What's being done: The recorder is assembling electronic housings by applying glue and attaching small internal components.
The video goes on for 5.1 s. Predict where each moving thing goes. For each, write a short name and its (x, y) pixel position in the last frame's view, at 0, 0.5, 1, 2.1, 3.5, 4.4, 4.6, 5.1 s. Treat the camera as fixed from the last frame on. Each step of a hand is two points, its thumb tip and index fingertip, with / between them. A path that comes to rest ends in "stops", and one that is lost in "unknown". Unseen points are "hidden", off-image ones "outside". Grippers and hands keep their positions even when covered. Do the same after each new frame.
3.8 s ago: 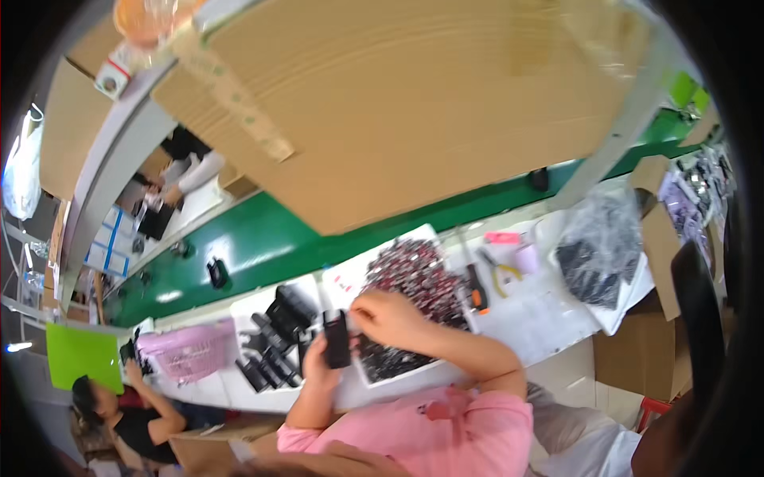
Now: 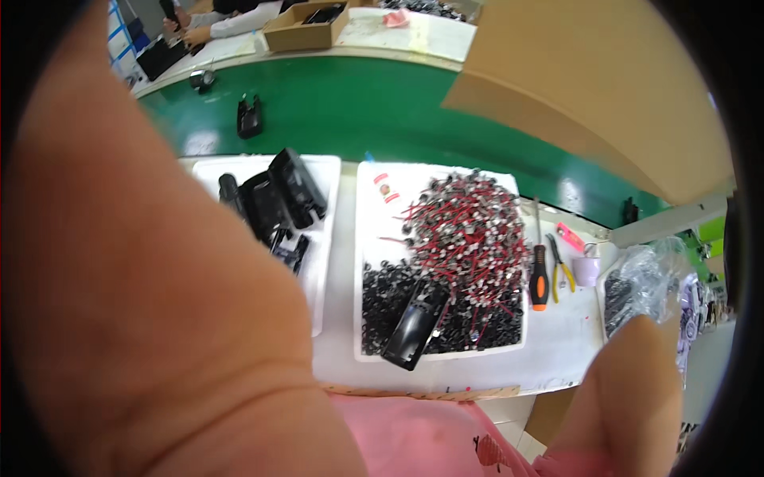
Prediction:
black plastic housing shell: (415, 326) (415, 326) (415, 326) (401, 303) (367, 281) (378, 296) (384, 299) (371, 298)
white glue bottle with blue nozzle: (383, 185) (383, 185) (383, 185) (383, 185) (500, 205) (473, 235) (502, 248) (483, 234)

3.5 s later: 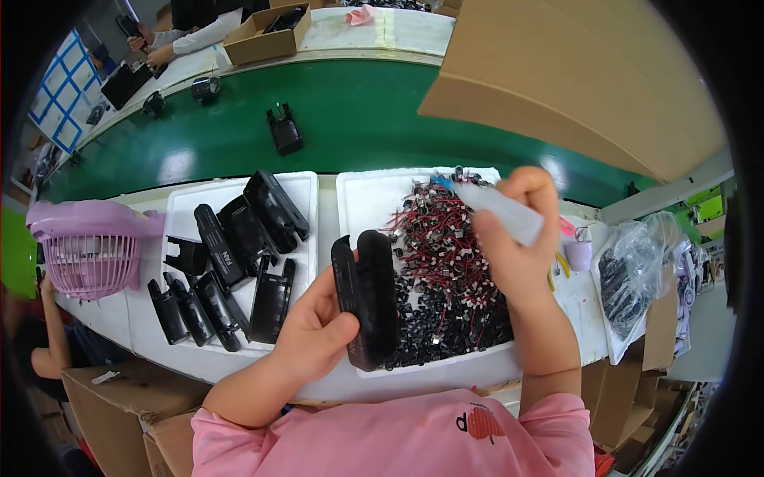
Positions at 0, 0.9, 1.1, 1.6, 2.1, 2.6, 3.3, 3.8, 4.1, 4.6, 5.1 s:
black plastic housing shell: (365, 301) (378, 315) (384, 316) (371, 315) (351, 309) (350, 306) (341, 271) (346, 270) (367, 286) (386, 302) (386, 303)
white glue bottle with blue nozzle: (498, 211) (472, 246) (504, 261) (483, 245) (386, 220) (361, 226) stops
small component with red wires: hidden hidden hidden hidden hidden hidden hidden (391, 234) (381, 255) (387, 272) (393, 271)
left hand: (346, 318)/(353, 248) (368, 343)/(348, 248) (351, 321)/(356, 247) (322, 288)/(350, 245) (297, 279)/(331, 233) (303, 278)/(336, 236) (299, 249)/(347, 225) (303, 253)/(347, 230) (333, 271)/(364, 243) (366, 294)/(364, 239) (374, 300)/(364, 241)
right hand: (474, 211)/(496, 190) (424, 267)/(447, 223) (453, 278)/(475, 239) (439, 259)/(452, 222) (392, 229)/(370, 202) (513, 193)/(512, 180) (407, 251)/(399, 238) (403, 254)/(399, 240) (407, 265)/(398, 255) (401, 276)/(404, 269) (399, 292)/(392, 290)

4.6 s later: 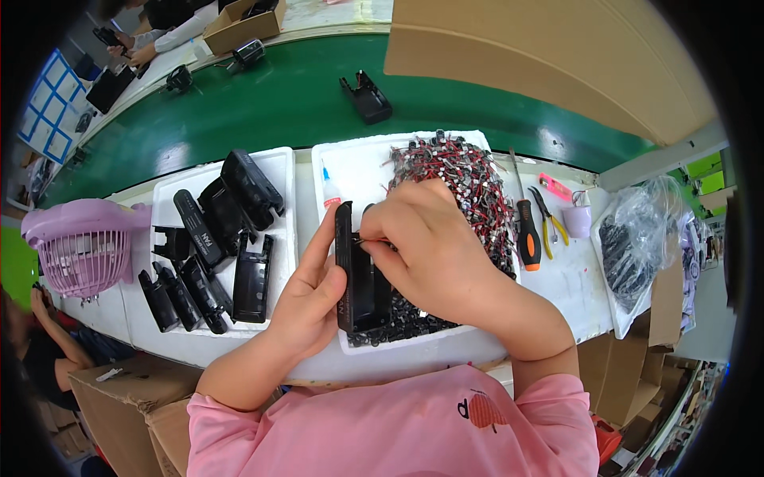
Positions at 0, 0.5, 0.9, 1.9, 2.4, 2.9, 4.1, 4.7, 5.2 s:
black plastic housing shell: (362, 272) (360, 274) (350, 273) (353, 273) (353, 274) (356, 277) (351, 262) (366, 137) (422, 106)
left hand: (337, 264)/(341, 210) (347, 270)/(341, 212) (332, 247)/(347, 214) (324, 249)/(347, 216) (326, 248)/(346, 217) (329, 253)/(347, 219) (310, 238)/(339, 213) (271, 224)/(253, 187) (247, 216)/(236, 194)
right hand: (377, 244)/(375, 235) (374, 260)/(363, 258) (374, 245)/(382, 227) (377, 246)/(383, 238) (380, 247)/(386, 244) (383, 244)/(391, 244) (370, 230)/(372, 214) (364, 195)/(369, 177) (304, 142)/(319, 121)

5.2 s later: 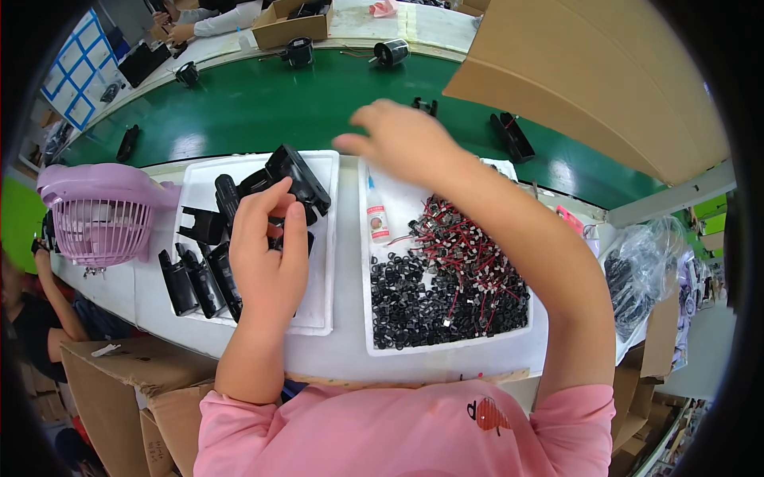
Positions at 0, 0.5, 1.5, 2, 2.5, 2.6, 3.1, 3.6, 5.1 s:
black plastic housing shell: (300, 181) (308, 172) (348, 244) (308, 225) (330, 217) (324, 216) (334, 224) (348, 236) (350, 279)
left hand: (298, 209)/(289, 186) (304, 221)/(267, 182) (362, 268)/(377, 243) (300, 232)/(318, 213) (326, 228)/(345, 227) (320, 225)/(341, 224) (316, 219)/(352, 227) (342, 253)/(361, 238) (384, 306)/(368, 253)
right hand: (353, 148)/(367, 131) (342, 179)/(360, 179) (414, 260)/(408, 254) (386, 282)/(388, 276) (382, 273)/(383, 261) (376, 259)/(382, 248) (391, 266)/(398, 253) (400, 255)/(402, 241) (389, 270)/(402, 238)

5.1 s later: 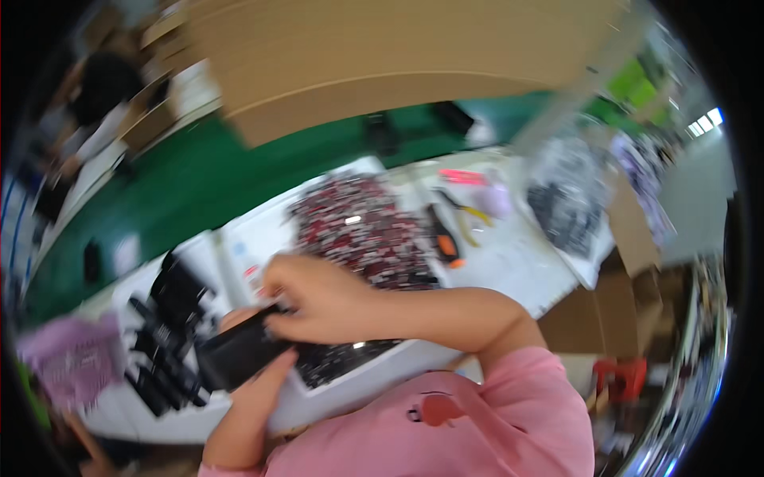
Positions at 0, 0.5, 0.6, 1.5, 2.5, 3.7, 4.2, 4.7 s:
black plastic housing shell: (245, 347) (184, 317) (180, 317) (229, 316) (213, 319) (239, 318) (249, 321) (246, 318)
white glue bottle with blue nozzle: (250, 271) (267, 279) (268, 280) (325, 305) (300, 259) (255, 242) stops
left hand: (293, 354)/(259, 315) (181, 331)/(187, 296) (176, 332)/(184, 298) (215, 336)/(255, 297) (234, 340)/(221, 290) (246, 339)/(235, 283) (250, 346)/(261, 288) (248, 339)/(256, 289)
right hand: (279, 323)/(275, 292) (249, 301)/(245, 294) (249, 299)/(242, 293) (286, 330)/(285, 308) (261, 284)/(258, 259) (289, 303)/(286, 297) (281, 294)/(282, 288) (286, 295)/(283, 289)

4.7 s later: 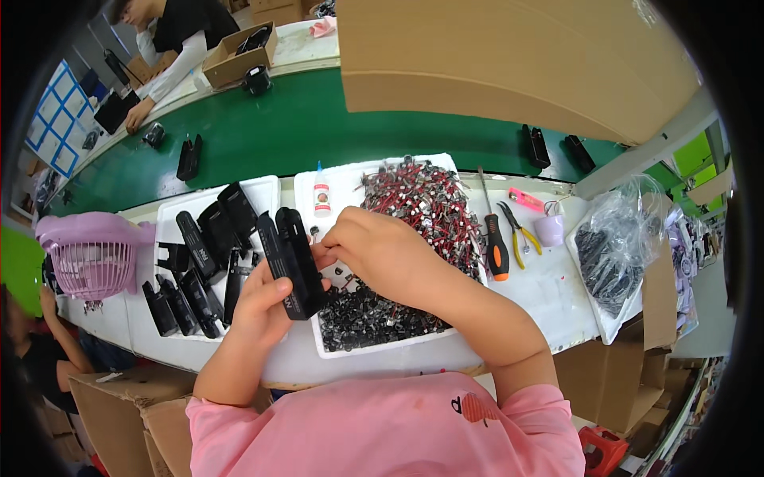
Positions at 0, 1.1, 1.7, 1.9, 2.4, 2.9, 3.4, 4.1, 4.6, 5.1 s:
black plastic housing shell: (292, 262) (325, 284) (271, 265) (283, 265) (304, 283) (309, 284) (291, 279) (281, 260) (301, 273) (312, 279)
white glue bottle with blue nozzle: (321, 196) (321, 196) (321, 183) (325, 177) (384, 233) (379, 238) (341, 176) (326, 187) stops
small component with red wires: hidden hidden hidden hidden hidden hidden hidden hidden (301, 246) (319, 251)
left hand: (290, 282)/(310, 239) (348, 331)/(324, 258) (265, 279)/(279, 239) (268, 276)/(290, 242) (286, 297)/(314, 258) (298, 303)/(317, 253) (271, 289)/(300, 249) (243, 252)/(292, 244) (270, 260)/(319, 258) (291, 269)/(331, 265)
right hand: (338, 252)/(336, 246) (326, 271)/(333, 253) (335, 206)/(321, 196) (336, 202)/(323, 193) (351, 240)/(352, 226) (342, 246)/(338, 233) (331, 185)/(329, 165) (339, 242)/(343, 235) (322, 255)/(318, 246) (331, 256)/(332, 249)

